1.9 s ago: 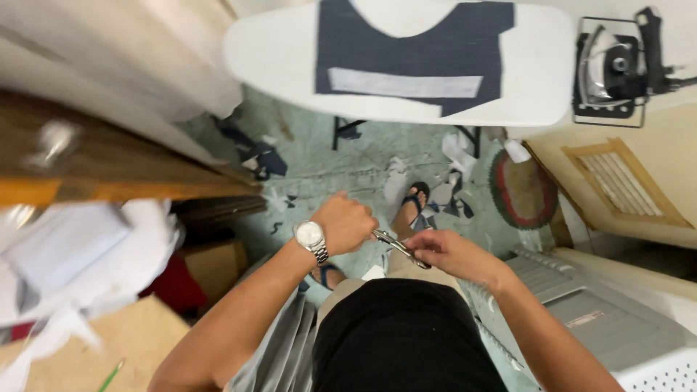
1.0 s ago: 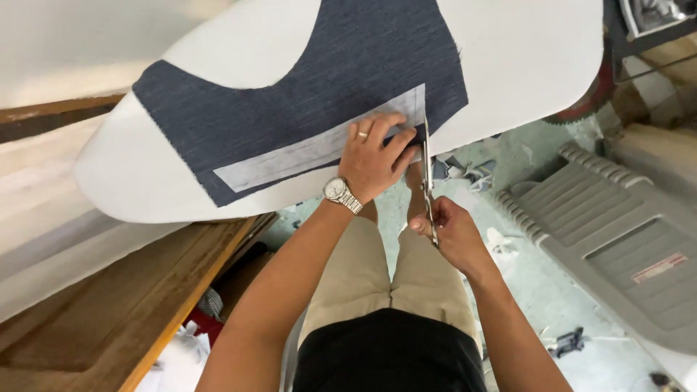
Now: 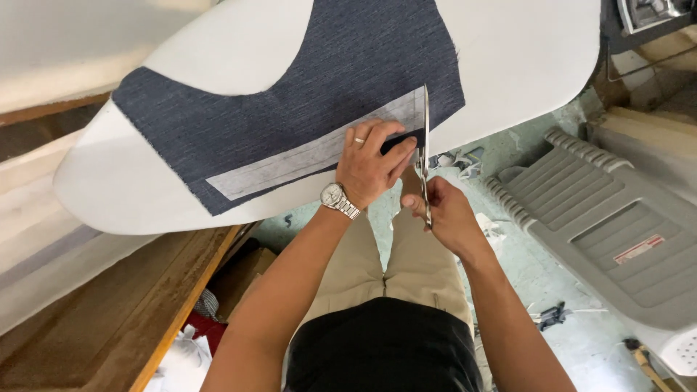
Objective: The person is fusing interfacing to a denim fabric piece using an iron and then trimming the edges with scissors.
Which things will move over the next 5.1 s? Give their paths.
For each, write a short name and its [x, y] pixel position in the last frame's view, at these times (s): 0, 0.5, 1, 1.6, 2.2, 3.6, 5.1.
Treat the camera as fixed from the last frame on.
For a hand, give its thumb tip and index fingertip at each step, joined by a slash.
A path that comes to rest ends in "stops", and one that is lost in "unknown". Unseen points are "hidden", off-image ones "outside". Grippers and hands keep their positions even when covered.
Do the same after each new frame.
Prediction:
metal tailor's scissors: [424, 163] [474, 146] [431, 93] [426, 90] [397, 97] [301, 124] [194, 149]
left hand: [412, 149]/[413, 141] [278, 167]/[233, 151] [367, 147]/[345, 142] [371, 147]/[347, 137] [364, 151]/[345, 139] [355, 167]/[346, 145] [351, 175]/[339, 152]
right hand: [402, 197]/[419, 204] [506, 184]/[524, 174] [475, 120]/[489, 89] [466, 120]/[473, 89] [435, 126]/[447, 93] [333, 152]/[350, 127] [217, 176]/[242, 150]

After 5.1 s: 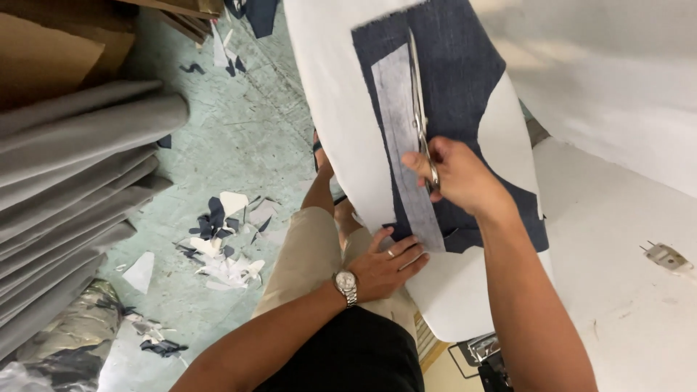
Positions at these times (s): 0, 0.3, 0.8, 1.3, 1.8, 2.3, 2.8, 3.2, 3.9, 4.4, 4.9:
metal tailor's scissors: [421, 122] [415, 102] [468, 244] [475, 179] [457, 147] [441, 145] [477, 238] [425, 261] [412, 244] [405, 224] [398, 201]
pale interfaced collar strip: [403, 142] [403, 142] [388, 142] [371, 203] [389, 154] [393, 152] [393, 130] [393, 112] stops
small square denim offcut: hidden hidden hidden [376, 101] [387, 121] [426, 69] stops
left hand: [412, 268]/[429, 256] [411, 270]/[430, 257] [398, 201]/[389, 150] [391, 197]/[388, 157] [368, 207]/[378, 170] [371, 204]/[380, 169] unknown
right hand: [402, 154]/[420, 170] [399, 131]/[418, 151] [461, 280]/[486, 280] [482, 207]/[511, 203] [483, 185]/[503, 159] [471, 185]/[503, 150] [475, 281]/[485, 275] [425, 292]/[428, 289] [404, 274]/[417, 274] [399, 257]/[415, 259] [392, 237]/[408, 239]

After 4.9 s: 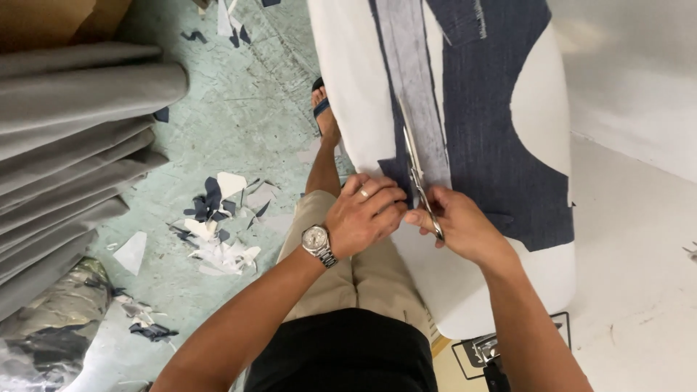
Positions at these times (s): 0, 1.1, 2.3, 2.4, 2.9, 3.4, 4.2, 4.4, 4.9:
metal tailor's scissors: [416, 172] [404, 118] [428, 90] [474, 158] [505, 280] [523, 288] stops
pale interfaced collar strip: [416, 76] [416, 76] [416, 76] [416, 76] [389, 91] [411, 127] [399, 144] [344, 233] [374, 204]
small square denim offcut: [457, 22] [457, 22] [457, 22] [457, 22] [457, 22] [457, 22] [457, 22] [459, 16] outside
thin denim trimming: [396, 158] [391, 170] [361, 168] [350, 146] hidden hidden hidden hidden hidden
left hand: [406, 213]/[406, 206] [400, 213]/[397, 211] [320, 221]/[317, 214] [291, 192]/[290, 180] outside [416, 141]/[458, 92] outside outside outside
right hand: [404, 215]/[422, 220] [389, 158]/[410, 176] [397, 137]/[424, 152] [434, 191]/[457, 199] [472, 294]/[474, 305] [452, 220]/[518, 167] [436, 248]/[432, 237] [406, 305]/[399, 304] [421, 237]/[425, 233]

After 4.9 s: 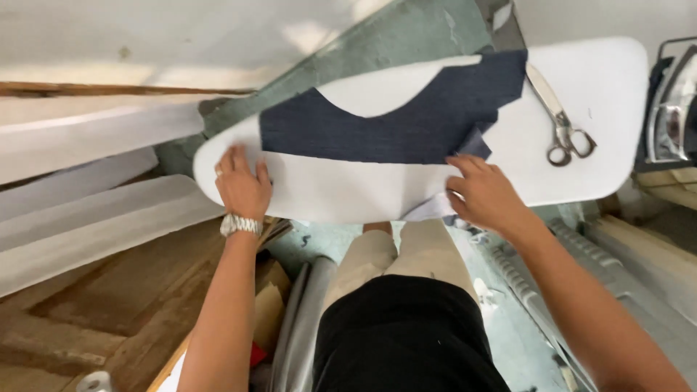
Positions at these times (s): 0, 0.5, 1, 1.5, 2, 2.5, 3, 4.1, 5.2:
metal tailor's scissors: [560, 120] [560, 120] [560, 120] [560, 120] [560, 120] [560, 120] [560, 120] [344, 268] [438, 259]
large dark denim piece: [392, 136] [336, 131] [405, 122] [399, 174] [403, 167] stops
pale interfaced collar strip: [433, 207] [397, 219] [478, 247] [486, 204] [447, 238] [407, 197] [407, 183] [400, 184] [400, 184]
small square denim offcut: [277, 172] [252, 189] stops
angular denim corner offcut: hidden hidden hidden hidden hidden hidden hidden [304, 203] [274, 187]
left hand: [260, 166]/[245, 154] [209, 205]/[205, 212] [488, 196]/[488, 174] [325, 218]/[306, 188] [417, 238]/[424, 203] [341, 199]/[337, 197] [331, 192]/[315, 177] [312, 219]/[310, 216] [340, 226]/[338, 203]
right hand: [451, 202]/[451, 196] [409, 205]/[407, 193] [502, 255]/[495, 246] [492, 215]/[490, 205] [478, 266]/[475, 265] [479, 186]/[477, 174] [487, 166]/[501, 150] [348, 293]/[358, 293] [424, 291]/[427, 281]

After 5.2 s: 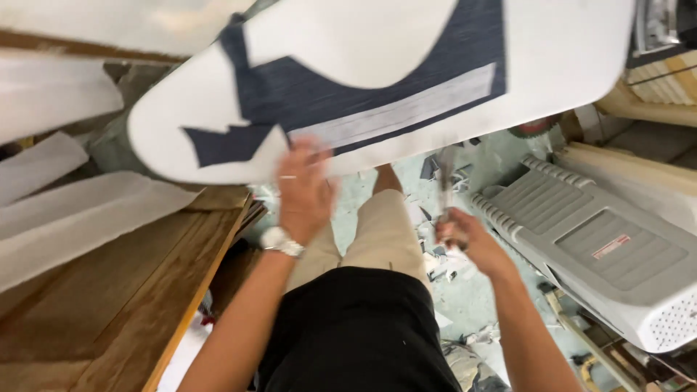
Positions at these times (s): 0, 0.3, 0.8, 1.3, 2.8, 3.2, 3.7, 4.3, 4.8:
metal tailor's scissors: [445, 194] [498, 151] [502, 123] [556, 89] [515, 42] [512, 49] [481, 68] [442, 94] [410, 107]
left hand: [333, 172]/[325, 144] [460, 146]/[463, 110] [469, 129]/[468, 100] [475, 130]/[472, 99] [467, 79]/[421, 91] [468, 81]/[419, 92] [468, 79]/[417, 94] [391, 105]/[337, 121] [394, 105]/[337, 121]
right hand: [435, 231]/[434, 222] [471, 184]/[480, 192] [467, 153]/[477, 169] [551, 128]/[558, 133] [546, 47]/[559, 14] [544, 53]/[554, 22] [508, 71]/[526, 38] [479, 93]/[499, 52] [453, 104]/[470, 67]

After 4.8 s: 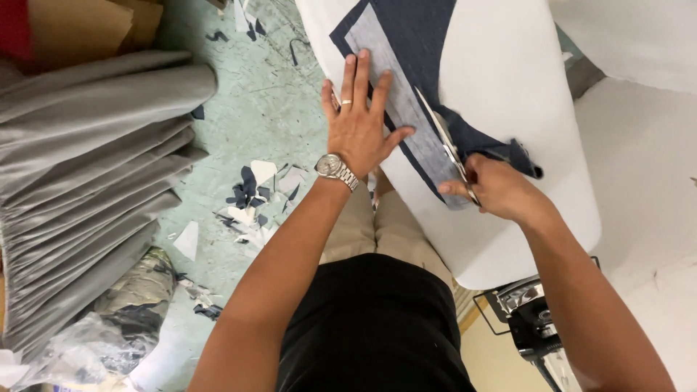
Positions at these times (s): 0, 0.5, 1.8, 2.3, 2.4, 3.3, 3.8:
metal tailor's scissors: [450, 150] [446, 113] [432, 82] [556, 248] [560, 255] [562, 275] [562, 275]
large dark denim piece: [425, 71] [425, 71] [425, 71] [425, 36] [420, 27] [406, 52] [406, 52]
pale interfaced collar strip: [402, 107] [402, 107] [402, 107] [402, 107] [402, 107] [412, 138] [290, 230]
left hand: [417, 129]/[385, 71] [409, 124]/[382, 73] [394, 107]/[377, 63] [423, 17]/outside outside [355, 47]/[342, 41] [234, 316]/[200, 280]
right hand: [436, 186]/[470, 188] [426, 172]/[456, 176] [421, 151]/[450, 156] [489, 240]/[502, 253] [491, 242]/[499, 250] [506, 243]/[523, 234] [317, 252]/[296, 191]

